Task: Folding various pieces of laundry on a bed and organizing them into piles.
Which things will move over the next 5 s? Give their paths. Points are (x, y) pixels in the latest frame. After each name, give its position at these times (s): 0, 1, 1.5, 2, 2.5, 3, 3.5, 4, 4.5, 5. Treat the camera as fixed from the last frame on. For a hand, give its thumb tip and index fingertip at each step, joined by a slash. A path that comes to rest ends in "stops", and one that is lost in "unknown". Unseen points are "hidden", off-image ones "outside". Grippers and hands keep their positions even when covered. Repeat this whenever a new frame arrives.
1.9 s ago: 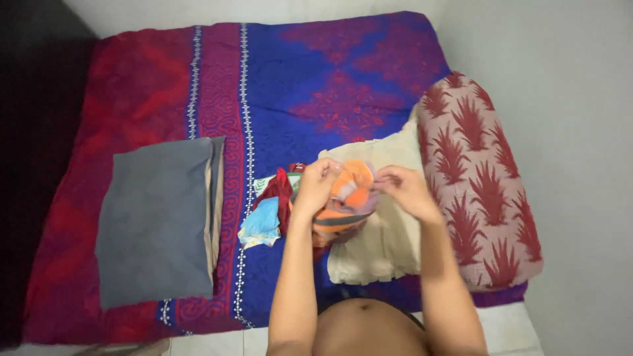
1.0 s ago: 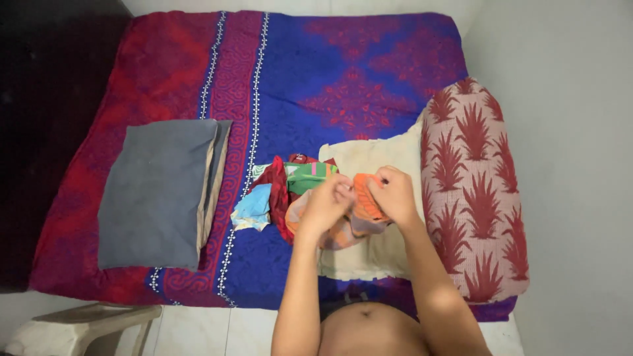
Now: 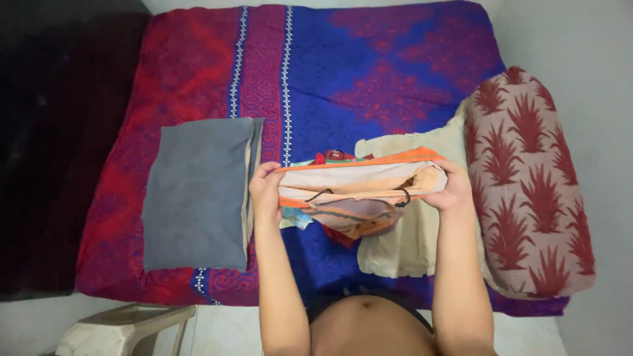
orange and mauve striped bolster cover: (358, 193) (379, 199) (406, 204) (429, 198) (435, 196) (439, 198) (413, 198) (381, 192) (348, 199) (343, 201)
left hand: (282, 173)/(278, 166) (360, 169)/(351, 167) (333, 186)/(318, 187) (412, 186)/(410, 175) (391, 167)/(388, 161) (372, 172)/(373, 173) (329, 183)/(334, 172) (296, 166)/(309, 159) (274, 156)/(287, 157) (350, 151)/(359, 129)
right hand: (430, 161)/(418, 155) (434, 166)/(436, 164) (506, 171)/(502, 166) (467, 164)/(461, 143) (488, 180)/(492, 169) (507, 179)/(512, 173) (489, 162)/(482, 173) (462, 164)/(444, 166) (433, 177)/(428, 179) (357, 174)/(356, 170)

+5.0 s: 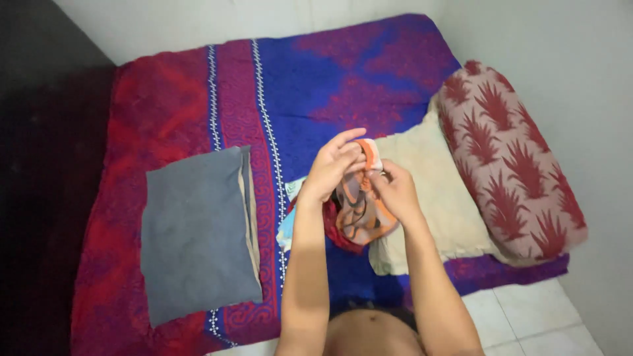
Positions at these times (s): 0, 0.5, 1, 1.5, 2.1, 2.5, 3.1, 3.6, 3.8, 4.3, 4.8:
orange and mauve striped bolster cover: (362, 201) (412, 188) (397, 146) (414, 201) (407, 169) (406, 181) (386, 191) (371, 205) (379, 200) (384, 229) (389, 201)
left hand: (361, 151)/(365, 130) (400, 194)/(397, 175) (402, 82)/(396, 83) (418, 218)/(414, 214) (411, 147)/(395, 132) (453, 181)/(432, 174) (335, 180)/(328, 170) (306, 195)/(301, 185) (315, 196)/(317, 187) (383, 227)/(377, 224) (334, 182)/(334, 168)
right hand: (368, 172)/(366, 170) (477, 143)/(475, 148) (408, 195)/(403, 173) (473, 141)/(459, 138) (461, 151)/(440, 153) (438, 163)/(432, 158) (453, 166)/(454, 158) (439, 188)/(437, 181) (439, 175)/(437, 167) (389, 206)/(382, 195) (454, 192)/(455, 180)

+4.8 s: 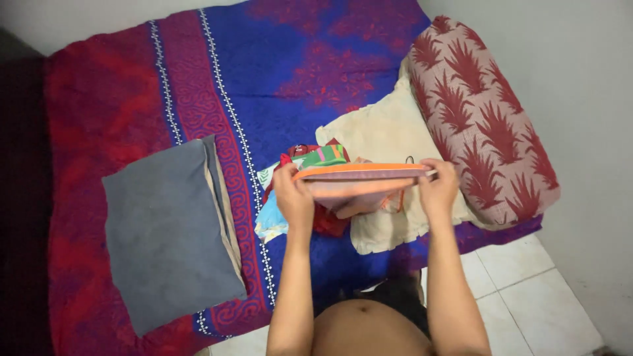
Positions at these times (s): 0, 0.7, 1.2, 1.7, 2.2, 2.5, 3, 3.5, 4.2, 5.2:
orange and mauve striped bolster cover: (362, 186) (403, 170) (376, 181) (383, 181) (383, 191) (369, 201) (369, 201) (369, 201) (369, 201) (235, 95)
red leaf-patterned bolster pillow: (481, 124) (481, 124) (473, 129) (473, 125) (452, 110) (437, 101) (380, 129) (347, 133) (400, 116) (402, 33)
left hand: (298, 181)/(296, 166) (368, 157)/(368, 156) (362, 157)/(358, 158) (374, 159)/(369, 163) (377, 173)/(370, 176) (411, 143)/(383, 160) (366, 129)/(338, 147) (328, 135)/(306, 141) (414, 79)/(422, 66) outside
right hand: (424, 174)/(424, 162) (472, 145)/(467, 130) (516, 150)/(535, 150) (514, 169)/(526, 166) (489, 139)/(483, 144) (466, 113)/(472, 106) (422, 83)/(409, 101) (382, 135)/(374, 146) (417, 126)/(452, 73) (446, 8)/outside

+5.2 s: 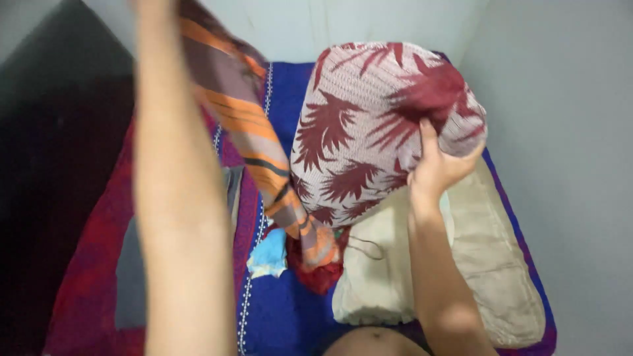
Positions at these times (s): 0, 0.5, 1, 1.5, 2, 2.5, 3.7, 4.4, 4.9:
orange and mauve striped bolster cover: (252, 138) (258, 166) (263, 191) (268, 213) (363, 125) (332, 114) (359, 98) (353, 100) (335, 108)
red leaf-patterned bolster pillow: (371, 133) (358, 136) (313, 181) (322, 191) stops
right hand: (418, 120)/(468, 122) (394, 139)/(443, 133) (348, 161)/(375, 142) (347, 139)/(347, 120) (372, 116)/(369, 120) (361, 122)/(369, 128) (402, 77)/(393, 84) (385, 93)/(385, 91) (374, 116)/(379, 117)

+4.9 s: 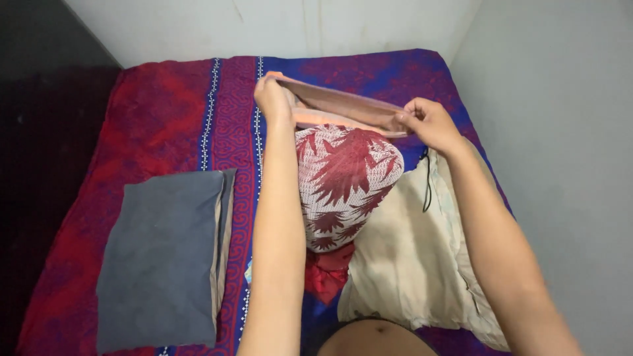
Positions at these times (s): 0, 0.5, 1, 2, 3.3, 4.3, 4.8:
orange and mauve striped bolster cover: (341, 107) (314, 108) (315, 123) (313, 124) (323, 97) (322, 106) (316, 120)
red leaf-patterned bolster pillow: (344, 185) (326, 188) (314, 189) (342, 185) (344, 163) (343, 163) (338, 173)
left hand: (275, 81)/(280, 73) (271, 77)/(281, 79) (261, 103)/(268, 95) (289, 120)/(293, 119) (280, 108)/(281, 99) (268, 117)/(274, 107) (260, 132)/(249, 120)
right hand: (399, 115)/(403, 116) (356, 174)/(372, 140) (377, 130)/(381, 138) (392, 129)/(409, 140) (379, 126)/(394, 124) (357, 139)/(383, 137) (357, 141)/(374, 145)

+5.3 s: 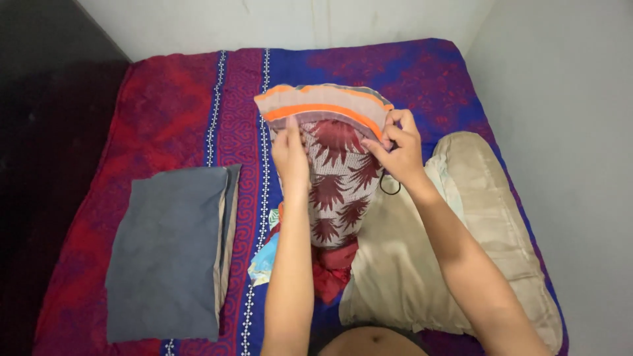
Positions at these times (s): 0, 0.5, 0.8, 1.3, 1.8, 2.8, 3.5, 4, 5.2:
orange and mauve striped bolster cover: (324, 106) (331, 107) (325, 125) (337, 126) (336, 130) (364, 148) (354, 149) (337, 137) (312, 161)
red leaf-patterned bolster pillow: (336, 176) (352, 212) (352, 212) (352, 212) (352, 212) (345, 222) (340, 219) (334, 215) (340, 254)
left hand: (290, 122)/(301, 136) (283, 132)/(290, 124) (279, 142)/(289, 130) (282, 142)/(288, 138) (279, 149)/(283, 153) (297, 156)/(297, 161) (289, 163)/(291, 165) (272, 145)/(274, 146) (286, 164)/(259, 153)
right hand: (365, 141)/(390, 148) (387, 141)/(396, 137) (390, 136)/(383, 148) (407, 137)/(410, 147) (410, 153)/(417, 160) (429, 171)/(426, 164) (420, 167)/(421, 158) (397, 169)/(407, 149) (342, 227)/(358, 212)

